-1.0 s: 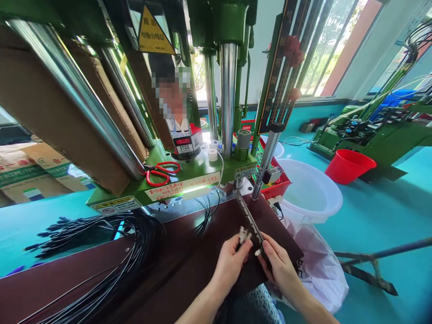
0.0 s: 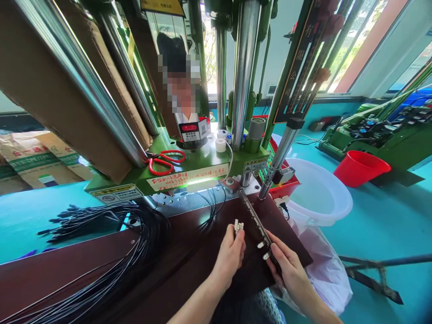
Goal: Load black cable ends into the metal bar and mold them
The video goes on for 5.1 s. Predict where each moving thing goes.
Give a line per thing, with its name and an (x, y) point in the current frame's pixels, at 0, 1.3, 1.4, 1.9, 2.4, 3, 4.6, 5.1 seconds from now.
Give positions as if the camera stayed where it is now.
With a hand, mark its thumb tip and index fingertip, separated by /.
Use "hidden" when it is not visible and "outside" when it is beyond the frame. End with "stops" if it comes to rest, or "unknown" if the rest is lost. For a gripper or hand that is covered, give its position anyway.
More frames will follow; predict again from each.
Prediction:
long metal bar: (259, 227) (252, 231) (251, 231) (252, 227) (251, 229) (249, 232) hidden (243, 219)
small bunch of black cables with white tips: (237, 238) (237, 242) (237, 242) (214, 230) (226, 234) (225, 233) (234, 240) hidden
few loose black cables: (213, 211) (213, 211) (213, 211) (213, 211) (213, 211) (213, 211) (209, 200) (213, 204)
left hand: (250, 229)/(245, 240) (248, 232)/(244, 245) (248, 233)/(243, 246) (227, 218)/(229, 231) (237, 224)/(234, 234) (228, 218)/(230, 229) (207, 211)/(207, 203) (216, 226)/(213, 213)
right hand: (271, 242)/(263, 231) (265, 247)/(256, 235) (266, 247)/(256, 235) (266, 244)/(258, 232) (267, 245)/(258, 235) (263, 248)/(255, 236) unknown

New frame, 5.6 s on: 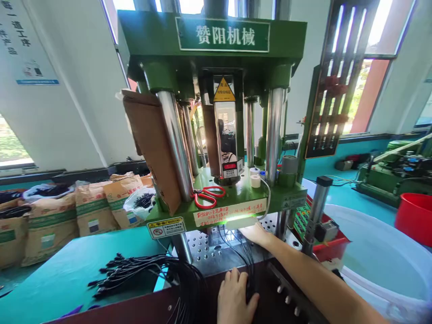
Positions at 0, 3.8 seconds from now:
left hand: (253, 295)/(248, 280) outside
right hand: (235, 227)/(234, 223) (338, 295)/(323, 290)

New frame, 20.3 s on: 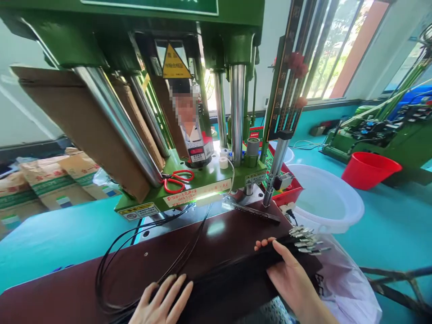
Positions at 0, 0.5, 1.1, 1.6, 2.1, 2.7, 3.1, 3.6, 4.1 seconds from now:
thick bundle of black cables with white tips: (250, 266) (253, 244) (263, 236) (266, 236) (266, 236) (266, 236) hidden hidden hidden
handful of black cables with white tips: hidden hidden hidden hidden (253, 209) (268, 240) (280, 228) (280, 239) (275, 254)
left hand: (183, 299)/(193, 276) (219, 268)/(221, 246) (238, 232)/(241, 236) (242, 249)/(243, 251) (241, 230)/(236, 235) (281, 282)/(274, 278) (281, 234)/(278, 248) (290, 239)/(282, 251) (278, 228)/(282, 243)
right hand: (273, 240)/(272, 239) (285, 278)/(281, 283) (260, 272)/(255, 275) (265, 263)/(261, 269) (262, 262)/(258, 268) (254, 237)/(246, 252) (285, 198)/(274, 201) (283, 201)/(267, 192) (260, 224)/(246, 221)

